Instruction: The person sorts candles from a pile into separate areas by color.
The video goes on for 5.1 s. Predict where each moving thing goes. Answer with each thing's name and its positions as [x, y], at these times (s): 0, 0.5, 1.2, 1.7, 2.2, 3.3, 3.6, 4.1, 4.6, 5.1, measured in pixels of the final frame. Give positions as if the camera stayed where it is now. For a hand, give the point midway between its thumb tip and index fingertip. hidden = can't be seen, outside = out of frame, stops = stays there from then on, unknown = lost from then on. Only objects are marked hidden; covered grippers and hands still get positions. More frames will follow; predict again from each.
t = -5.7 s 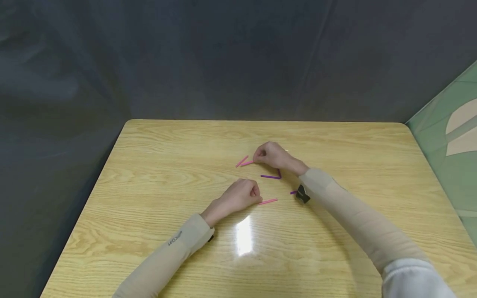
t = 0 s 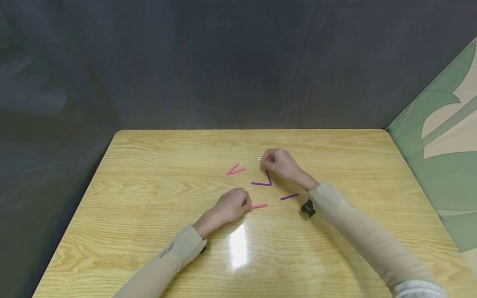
pink candle: [259, 206] [257, 203] [257, 196] [254, 191] [250, 182] [238, 172] [234, 168] [230, 167] stops
left hand: [256, 208] [255, 205] [255, 198] [251, 193] [245, 189] [234, 179] [231, 177] [226, 175] stops
right hand: [267, 164] [270, 166] [276, 168] [278, 169] [280, 171] [280, 173] stops

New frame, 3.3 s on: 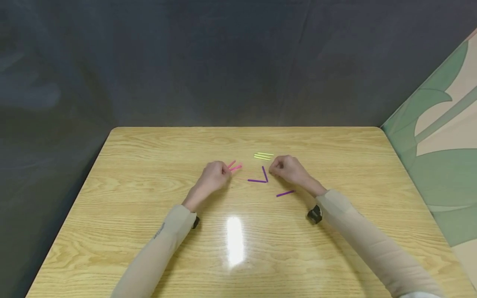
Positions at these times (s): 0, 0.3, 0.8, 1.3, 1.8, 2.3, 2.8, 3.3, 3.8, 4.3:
pink candle: [235, 170] [231, 166] [227, 164] stops
left hand: [231, 176] [227, 174] [223, 172] [223, 172] [224, 172] [222, 170] [226, 170] stops
right hand: [277, 170] [277, 171] [277, 171] [277, 173] [277, 173] [277, 173] [279, 172] [279, 173] [272, 177] [268, 179]

